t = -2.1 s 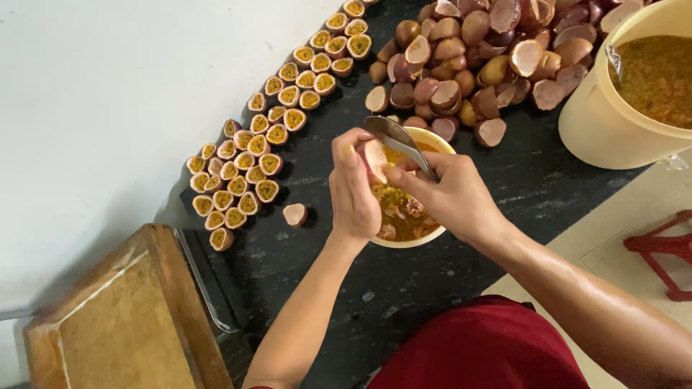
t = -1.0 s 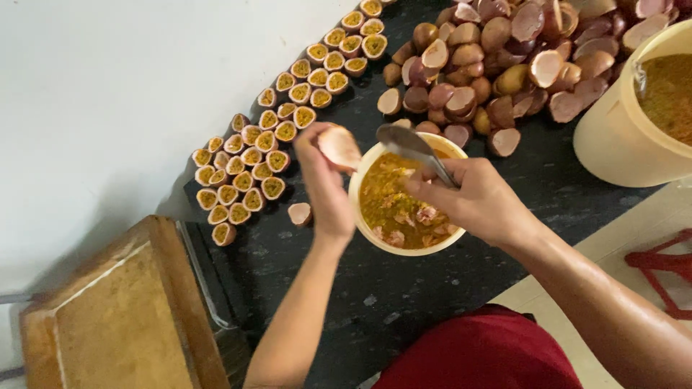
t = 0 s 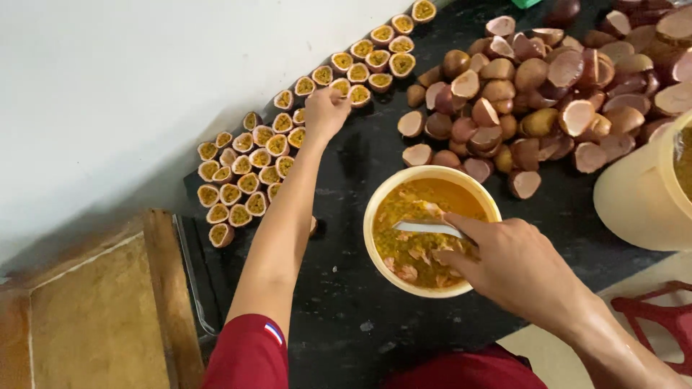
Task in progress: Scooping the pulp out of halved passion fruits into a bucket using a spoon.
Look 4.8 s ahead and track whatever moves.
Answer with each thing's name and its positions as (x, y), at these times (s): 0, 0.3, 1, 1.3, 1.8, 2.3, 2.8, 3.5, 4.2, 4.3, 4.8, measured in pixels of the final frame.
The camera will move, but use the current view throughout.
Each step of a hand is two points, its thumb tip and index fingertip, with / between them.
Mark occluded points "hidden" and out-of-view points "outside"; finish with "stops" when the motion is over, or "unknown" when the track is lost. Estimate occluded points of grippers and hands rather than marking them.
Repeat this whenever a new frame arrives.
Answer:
metal spoon: (428, 228) (435, 224) (451, 198) (439, 202) (394, 204) (401, 207) (401, 220) (422, 220) (429, 233) (430, 235) (440, 216)
passion fruit half: (359, 95) (352, 94) (317, 140) (315, 202) (360, 234) (382, 218) (404, 214) (417, 216) (431, 216) (429, 216) (414, 223)
left hand: (350, 94)/(343, 96) (364, 113)/(340, 92) (306, 132)/(330, 126) (303, 160)/(347, 173) (356, 164)/(383, 191) (369, 167)/(398, 179) (391, 175)/(389, 205) (406, 184)/(399, 210) (411, 188)/(415, 212) (407, 190)/(414, 212) (392, 193)/(405, 208)
right hand: (443, 255)/(445, 223) (452, 250)/(463, 239) (480, 208)/(469, 190) (467, 217)/(459, 191) (423, 226)/(421, 191) (430, 228)/(424, 195) (430, 240)/(402, 208) (444, 241)/(427, 207) (454, 247)/(443, 225) (456, 246)/(443, 227) (470, 237)/(457, 217)

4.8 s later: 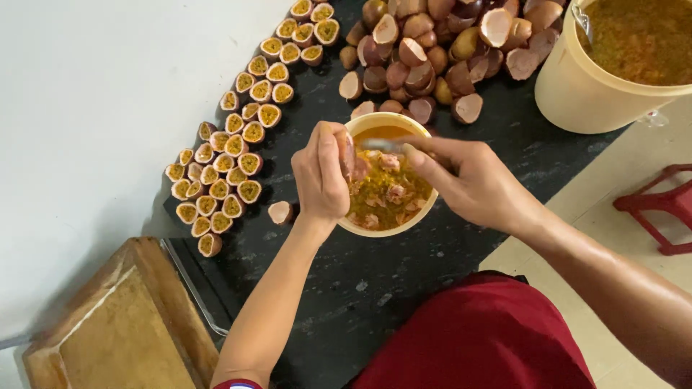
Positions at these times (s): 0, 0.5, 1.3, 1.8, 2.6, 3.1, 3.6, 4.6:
metal spoon: (384, 146) (373, 136) (391, 150) (390, 150) (375, 145) (312, 147) (314, 147) (364, 151)
passion fruit half: (346, 153) (349, 152) (367, 101) stops
passion fruit half: (269, 115) (269, 115) (269, 115) (273, 100) (235, 133) (287, 155) (309, 154) (346, 153)
left hand: (325, 133)/(349, 148) (318, 136)/(342, 139) (382, 75)/(366, 67) (293, 105)/(260, 99) (221, 130)/(254, 106) (277, 120)/(317, 130) (294, 124)/(328, 129) (342, 125)/(345, 157)
right hand: (413, 157)/(403, 144) (370, 164)/(366, 176) (397, 173)/(411, 163) (401, 175)/(405, 147) (401, 151)/(400, 134) (344, 160)/(331, 126) (343, 161)/(331, 130) (398, 171)/(351, 150)

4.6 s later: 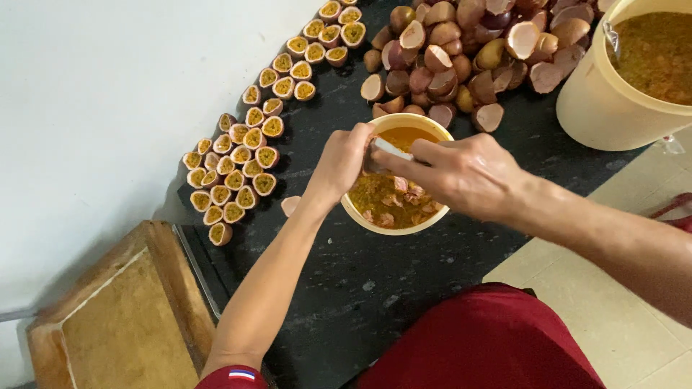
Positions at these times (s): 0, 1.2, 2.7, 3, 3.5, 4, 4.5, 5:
metal spoon: (390, 150) (398, 157) (405, 174) (399, 171) (367, 150) (349, 131) (349, 138) (373, 157)
passion fruit half: (371, 152) (372, 144) (382, 96) stops
passion fruit half: (267, 157) (267, 157) (266, 154) (273, 142) (297, 129) (330, 142) (344, 144) (361, 141)
left hand: (367, 126)/(366, 157) (356, 132)/(373, 132) (282, 156)/(254, 157) (281, 146)/(267, 135) (270, 114)/(318, 110) (309, 117)/(345, 118) (328, 120)/(362, 126) (349, 113)/(361, 146)
right hand: (422, 173)/(378, 148) (428, 162)/(416, 150) (432, 176)/(429, 162) (426, 174)/(418, 159) (395, 162)/(386, 138) (377, 145)/(369, 120) (374, 149)/(366, 126) (406, 190)/(370, 182)

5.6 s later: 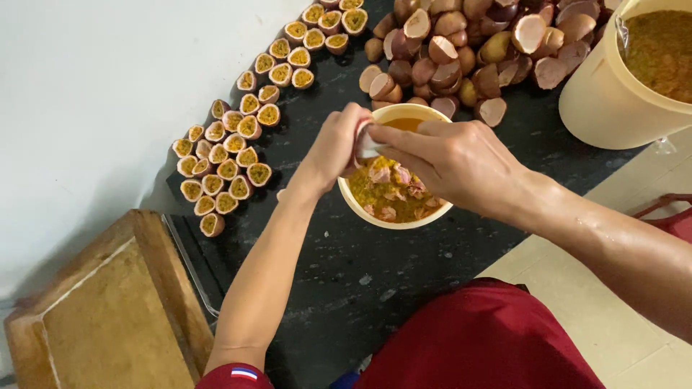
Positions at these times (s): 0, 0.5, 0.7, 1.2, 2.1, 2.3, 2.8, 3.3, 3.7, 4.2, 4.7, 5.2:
metal spoon: (369, 144) (389, 167) (383, 154) (404, 164) (416, 130) (404, 131) (417, 136) (422, 152) (422, 157) (432, 157) (414, 156) (398, 150)
passion fruit half: (361, 140) (405, 155) (401, 149) (445, 142) (417, 137) (422, 138) (373, 148) (381, 136) (383, 73) (315, 85) stops
passion fruit half: (258, 174) (258, 174) (258, 174) (258, 174) (258, 174) (258, 174) (258, 174) (258, 174) (258, 174) (258, 174) (250, 172) (253, 152)
left hand: (357, 109)/(371, 144) (373, 132)/(371, 162) (367, 120)/(376, 152) (377, 125)/(384, 134) (353, 123)/(370, 124) (355, 130)/(374, 125) (323, 122)/(348, 130) (322, 115)/(354, 122) (369, 70)/(371, 68) (301, 117)/(293, 116) (266, 173)/(238, 165) (262, 155)/(257, 141)
right hand: (400, 163)/(380, 133) (434, 173)/(389, 159) (428, 161)/(385, 135) (430, 167)/(414, 157) (419, 161)/(412, 149) (391, 167)/(389, 164) (423, 160)/(418, 125) (441, 169)/(432, 132) (447, 171)/(436, 139) (464, 170)/(456, 138) (437, 167)/(432, 143) (424, 158)/(416, 139)

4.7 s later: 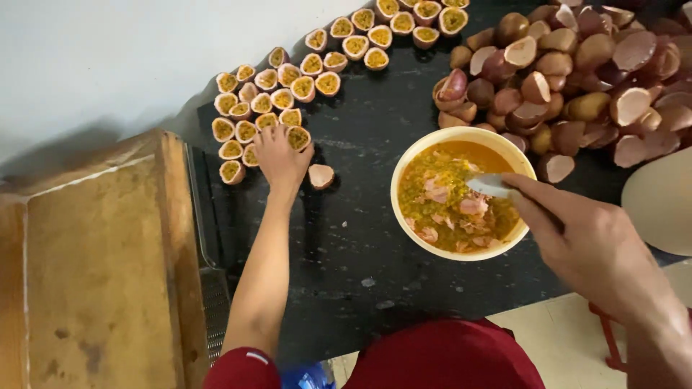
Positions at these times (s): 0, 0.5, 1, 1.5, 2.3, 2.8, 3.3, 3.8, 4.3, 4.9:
metal spoon: (492, 186) (476, 174) (486, 174) (474, 139) (458, 177) (477, 170) (486, 193) (504, 188) (524, 185) (491, 160)
passion fruit half: (297, 138) (331, 126) (375, 133) (450, 144) (463, 168) (468, 169) (493, 176) (490, 178) (501, 177) (503, 171)
left hand: (308, 144)/(285, 127) (330, 130)/(325, 112) (348, 99)/(394, 120) (422, 104)/(461, 115) (455, 132)/(457, 168) (458, 131)/(456, 172) (471, 143)/(468, 158) (464, 143)/(466, 154) (470, 144)/(476, 150) (454, 152)/(466, 140)
right hand: (516, 206)/(516, 179) (504, 191)/(499, 169) (521, 198)/(518, 168) (504, 168)/(503, 133) (491, 195)/(466, 158) (508, 205)/(483, 166) (520, 210)/(502, 185) (532, 207)/(512, 176) (531, 204)/(516, 178) (480, 192)/(472, 186)

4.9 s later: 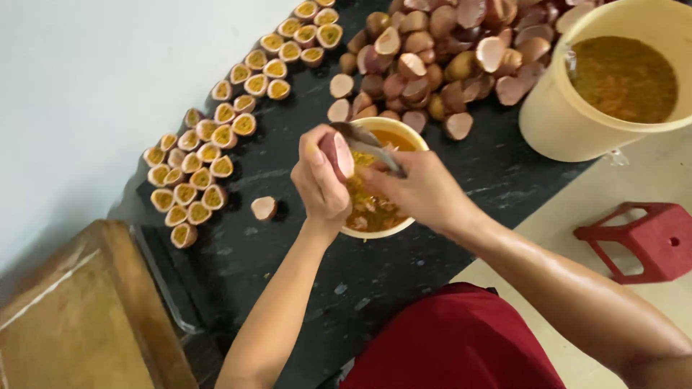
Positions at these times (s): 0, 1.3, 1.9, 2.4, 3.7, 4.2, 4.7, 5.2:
metal spoon: (368, 145) (467, 132) (422, 107) (389, 95) (242, 281) (254, 274) (274, 269) (358, 236)
small cream plastic bucket: (376, 178) (376, 178) (376, 178) (354, 189) (226, 378) stops
passion fruit half: (337, 156) (416, 86) hidden hidden hidden hidden hidden hidden
left hand: (317, 150)/(336, 135) (420, 63)/(419, 67) (280, 168)/(293, 180) (270, 214)/(308, 217) (293, 367)/(294, 369) (293, 292)/(268, 295) (297, 290)/(264, 289) (369, 280)/(345, 266)
right hand: (366, 176)/(365, 172) (490, 150)/(484, 123) (437, 122)/(428, 142) (403, 112)/(398, 133) (252, 278)/(261, 267) (257, 264)/(255, 257) (282, 261)/(285, 253) (373, 234)/(381, 228)

